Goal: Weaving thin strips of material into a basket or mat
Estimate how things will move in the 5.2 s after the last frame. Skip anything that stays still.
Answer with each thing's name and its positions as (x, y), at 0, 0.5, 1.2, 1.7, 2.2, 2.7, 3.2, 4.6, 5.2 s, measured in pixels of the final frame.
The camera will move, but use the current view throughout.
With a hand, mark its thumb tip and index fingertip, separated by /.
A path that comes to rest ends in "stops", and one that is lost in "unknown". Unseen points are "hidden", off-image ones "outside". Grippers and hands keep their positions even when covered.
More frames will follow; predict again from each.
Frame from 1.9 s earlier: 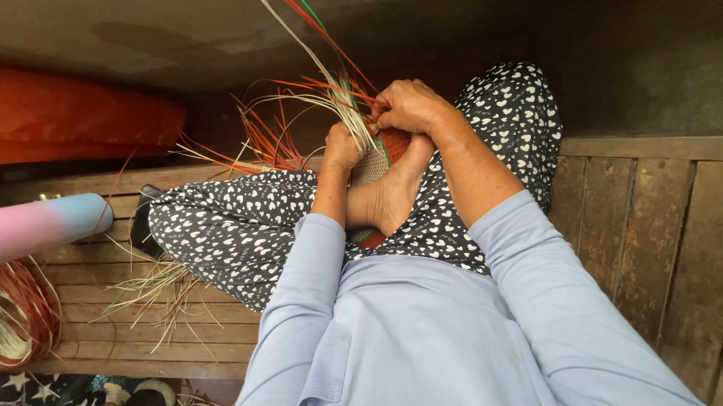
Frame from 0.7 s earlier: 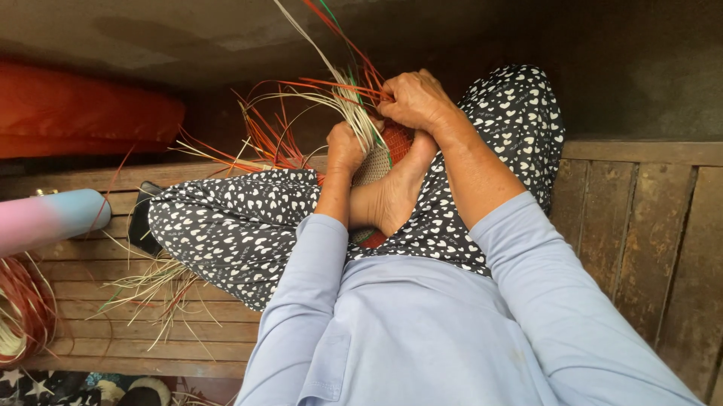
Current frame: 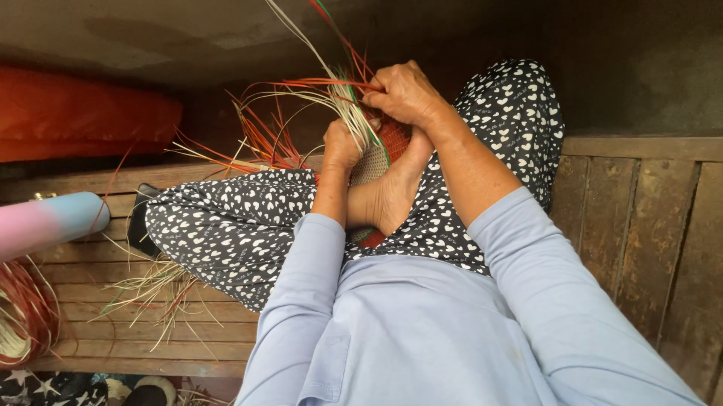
left hand: (377, 123)/(369, 126) (376, 125)/(368, 130) (381, 131)/(372, 128) (380, 124)/(369, 133) (376, 120)/(349, 128) (374, 123)/(374, 119) (371, 121)/(364, 126) (379, 118)/(368, 119) (383, 128)/(372, 124)
right hand: (363, 95)/(375, 99) (363, 103)/(369, 99) (380, 126)/(380, 123) (375, 114)/(378, 106) (382, 111)/(377, 107) (390, 108)/(384, 109) (381, 108)/(381, 109) (403, 130)/(386, 118) (376, 108)/(373, 107)

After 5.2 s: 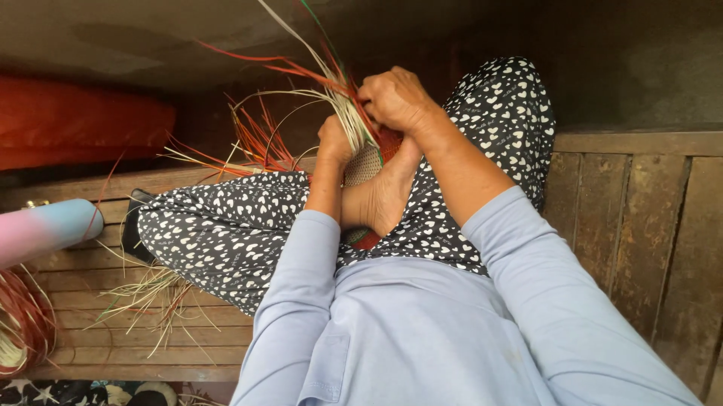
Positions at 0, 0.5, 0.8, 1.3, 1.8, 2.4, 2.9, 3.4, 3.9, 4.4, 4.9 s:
partly woven red and cream basket with loose strands: (366, 153) (368, 152) (368, 152) (365, 150) (364, 151) (349, 166) (336, 164) (341, 161) (347, 162) (362, 166) (381, 161)
left hand: (376, 125)/(365, 122) (370, 116)/(361, 118) (376, 119)/(365, 122) (362, 96)/(356, 94) (363, 94)/(355, 92) (337, 94)/(327, 85) (340, 73)/(335, 53) (315, 52)/(307, 34) (225, 43)/(217, 45) (370, 124)/(375, 110) (366, 128)/(368, 119)
right hand: (368, 105)/(365, 104) (377, 119)/(374, 115) (369, 101)/(368, 93) (390, 134)/(374, 108) (378, 122)/(369, 109) (320, 145)/(335, 85) (344, 142)/(334, 134) (389, 175)/(366, 179) (513, 292)/(501, 314) (496, 212)/(485, 204) (390, 140)/(376, 113)

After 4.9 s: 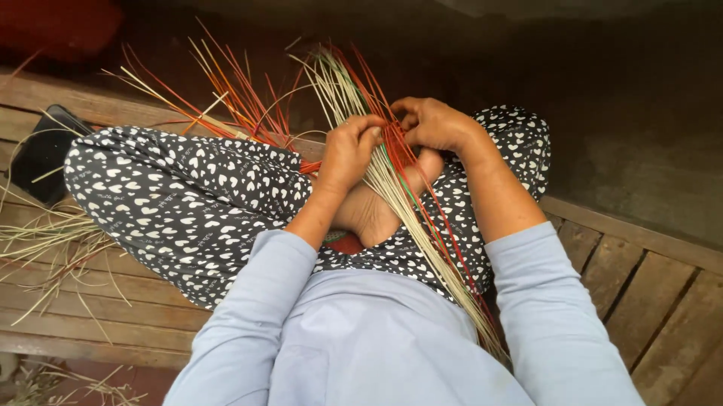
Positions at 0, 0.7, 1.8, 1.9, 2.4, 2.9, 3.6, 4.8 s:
partly woven red and cream basket with loose strands: (382, 167) (378, 170) (379, 169) (378, 169) (378, 169) (381, 168) (376, 160) (366, 156)
left hand: (381, 129)/(386, 122) (389, 122)/(381, 131) (399, 129)/(380, 136) (398, 130)/(387, 132) (388, 115)/(378, 135) (395, 125)/(382, 135) (375, 90)/(356, 64) (376, 108)/(369, 96)
right hand: (396, 148)/(387, 115) (395, 141)/(409, 139) (380, 96)/(395, 100) (378, 93)/(390, 102) (400, 110)/(409, 103) (395, 205)/(407, 208) (396, 115)/(391, 116) (384, 104)/(372, 98)

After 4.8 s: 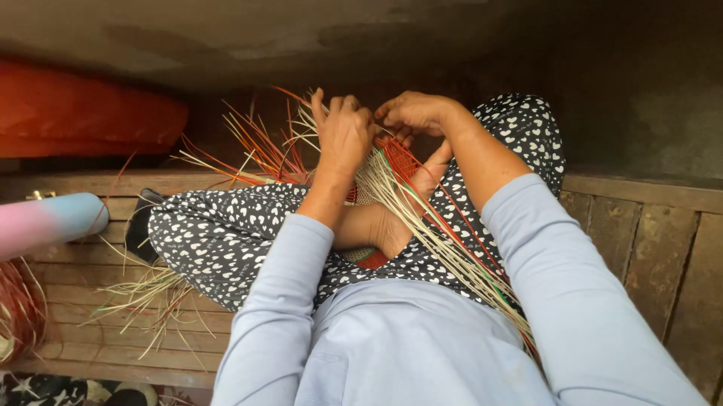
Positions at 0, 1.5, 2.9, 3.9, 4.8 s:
partly woven red and cream basket with loose strands: (378, 173) (394, 173) (391, 164) (394, 168) (387, 172)
left hand: (376, 128)/(367, 120) (398, 133)/(393, 131) (381, 127)/(381, 128) stops
right hand: (384, 123)/(375, 120) (392, 125)/(403, 140) (385, 120)/(400, 128) (376, 101)/(388, 118) (344, 115)/(340, 122)

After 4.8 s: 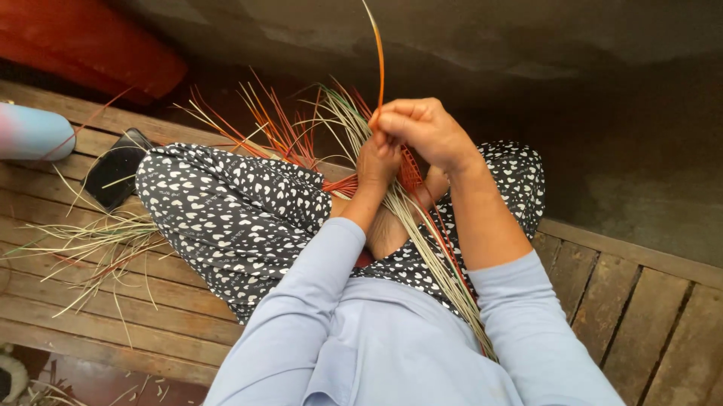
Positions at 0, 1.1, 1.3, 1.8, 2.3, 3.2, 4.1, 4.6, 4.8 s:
partly woven red and cream basket with loose strands: (398, 183) (384, 178) (381, 178) (380, 179) (379, 176) (384, 174) (392, 188) (381, 176) (379, 183)
left hand: (402, 143)/(395, 144) (371, 155)/(370, 156) (355, 171)/(353, 171) (357, 174)/(358, 169) (334, 140)/(342, 146) (381, 220)/(375, 214) (227, 144)/(228, 142) (155, 171)/(156, 166) (135, 199)/(137, 195)
right hand: (383, 118)/(376, 124) (392, 131)/(387, 129) (400, 140)/(398, 140) (400, 142)/(397, 140) (401, 144)/(399, 146) (401, 142)/(399, 145) (414, 157)/(414, 161) (404, 138)/(404, 144) (412, 172)/(409, 141)

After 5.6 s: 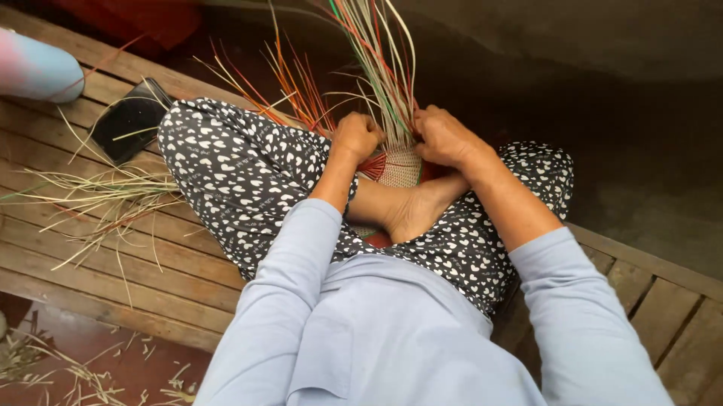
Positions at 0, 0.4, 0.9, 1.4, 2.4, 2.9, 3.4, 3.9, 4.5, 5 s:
left hand: (378, 133)/(378, 137) (376, 129)/(374, 130) (384, 142)/(378, 132) (388, 148)/(385, 141) (385, 141)/(383, 133) (375, 134)/(372, 128) (391, 144)/(379, 142) (391, 149)/(379, 143) (390, 148)/(379, 141) (383, 144)/(374, 145)
right hand: (411, 154)/(409, 139) (415, 159)/(406, 148) (390, 163)/(398, 158) (396, 141)/(402, 142) (391, 150)/(396, 147) (391, 153)/(397, 151) (390, 136)/(397, 138) (396, 152)/(400, 146) (399, 148)/(405, 145) (403, 156)/(405, 151)

